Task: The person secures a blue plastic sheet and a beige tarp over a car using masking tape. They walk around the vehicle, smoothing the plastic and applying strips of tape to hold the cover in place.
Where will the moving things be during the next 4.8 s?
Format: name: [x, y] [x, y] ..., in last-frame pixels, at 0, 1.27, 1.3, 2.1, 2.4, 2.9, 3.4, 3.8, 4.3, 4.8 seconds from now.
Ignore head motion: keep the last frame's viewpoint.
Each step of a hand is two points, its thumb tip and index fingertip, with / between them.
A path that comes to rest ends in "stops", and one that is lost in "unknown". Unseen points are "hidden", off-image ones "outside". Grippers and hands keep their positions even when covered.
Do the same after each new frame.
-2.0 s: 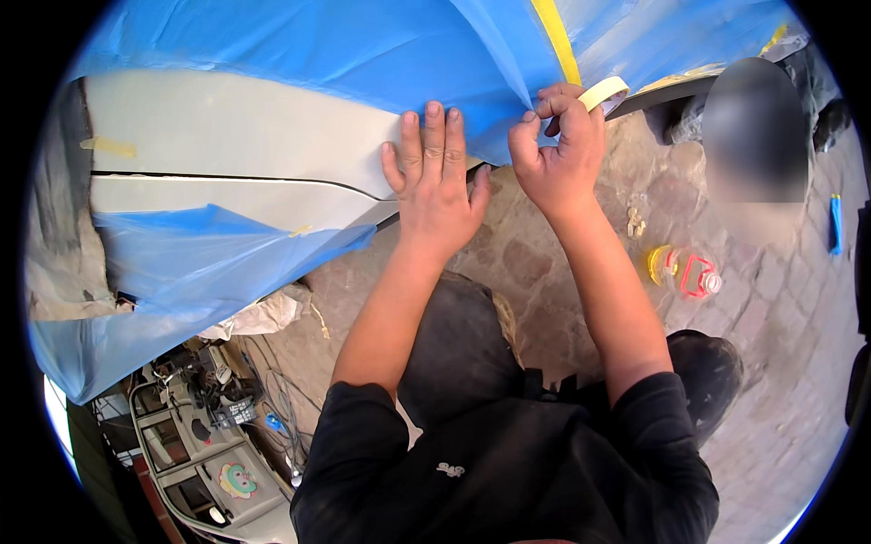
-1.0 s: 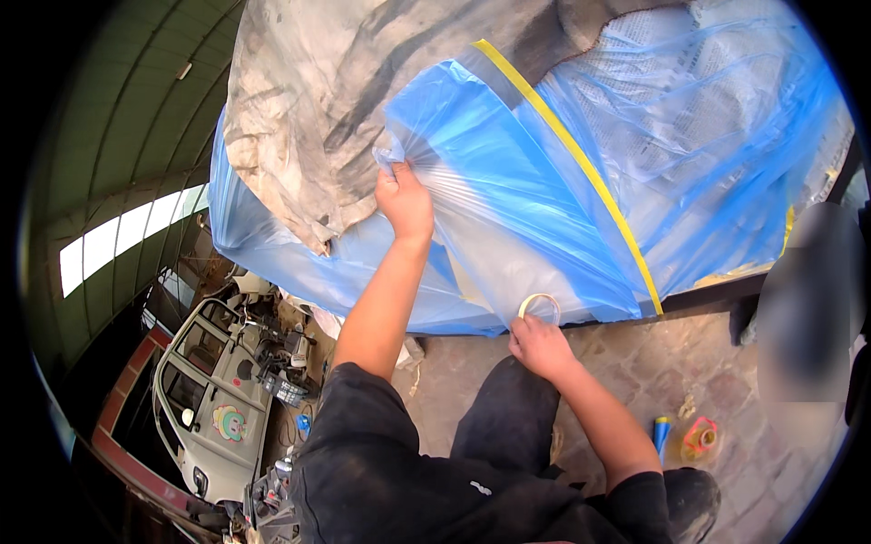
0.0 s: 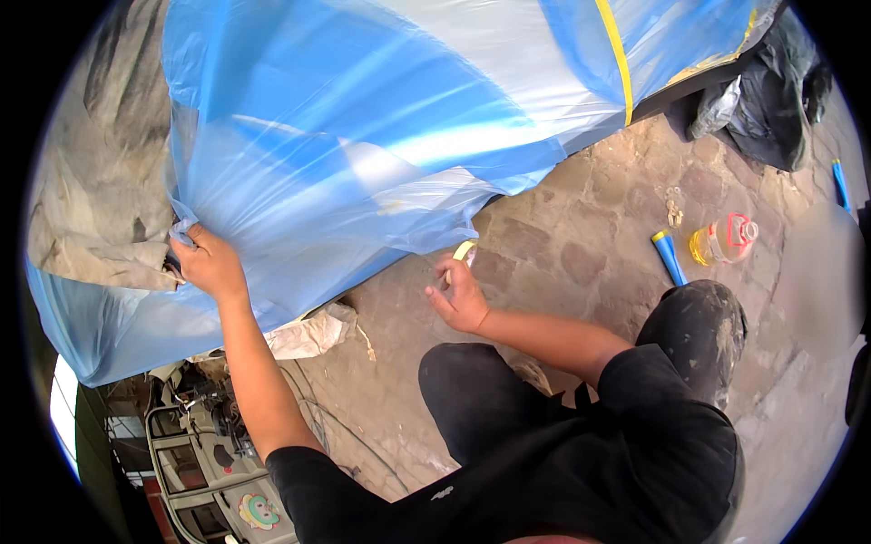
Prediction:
masking tape roll: [461, 258] [498, 223] [510, 220] [531, 174] [419, 89] outside [387, 27] [362, 222] [433, 254] [454, 242]
blue plastic sheet: [388, 136] [405, 152] [405, 153] [363, 140] [369, 127] [369, 137] [387, 138] [348, 171] stops
left hand: [188, 217]/[185, 218] [415, 244]/[419, 243] [412, 245]/[416, 244] [379, 201]/[319, 180] [265, 171]/[209, 172] [216, 208]/[204, 216] [206, 252]/[196, 251] [330, 298]/[308, 261] [401, 298]/[363, 255] [425, 289]/[401, 268]
right hand: [427, 291]/[438, 268] [492, 205]/[501, 204] [499, 199]/[509, 199] [468, 184]/[481, 147] [374, 124]/[323, 88] outside [420, 52]/outside [385, 281]/[349, 170] [473, 315]/[416, 235] [493, 290]/[416, 261]

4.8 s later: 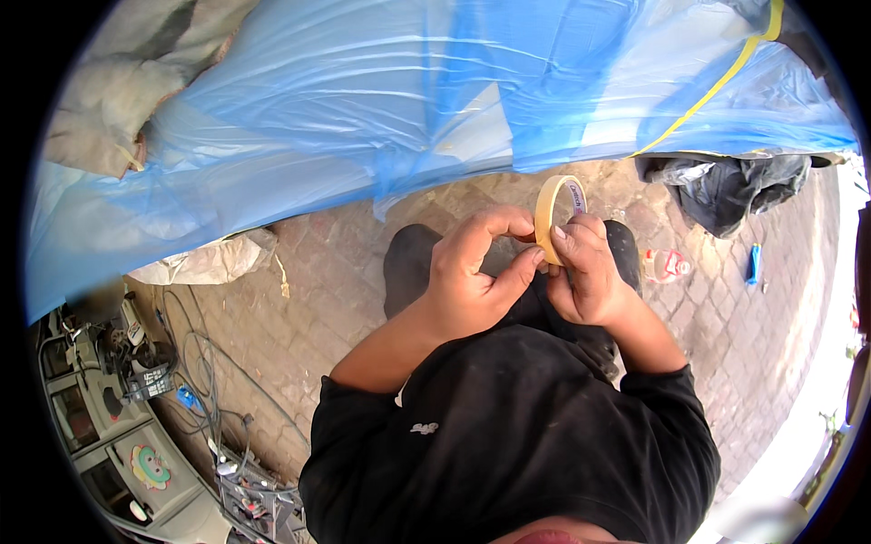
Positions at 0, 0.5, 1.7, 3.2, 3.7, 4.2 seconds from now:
masking tape roll: [561, 218] [558, 223] [544, 235] [526, 259] [522, 263] [516, 268]
short masking tape strip: hidden hidden [531, 252] [377, 185] [368, 181] [365, 172]
left hand: [530, 250]/[527, 227] [528, 254]/[521, 234] [519, 261]/[512, 259] [385, 177]/[357, 170] [381, 162]/[354, 163] [364, 168]/[345, 179]
right hand: [558, 261]/[551, 227] [553, 268]/[540, 233] [539, 264]/[533, 229] [513, 279]/[512, 275] [508, 285]/[509, 281] [502, 290]/[502, 284]

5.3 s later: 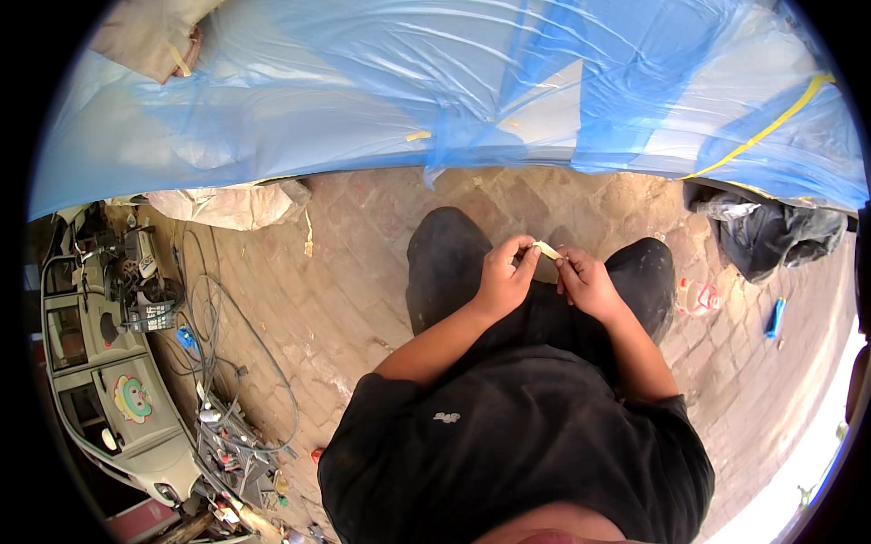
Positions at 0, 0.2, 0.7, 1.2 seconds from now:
masking tape roll: [553, 254] [580, 246] [587, 248] [580, 232]
left hand: [537, 249]/[533, 242] [553, 248]/[546, 231] [550, 246]/[547, 243] [551, 241]/[554, 236]
right hand: [559, 263]/[551, 258] [563, 253]/[560, 253] [563, 264]/[563, 259] [564, 241]/[574, 230]

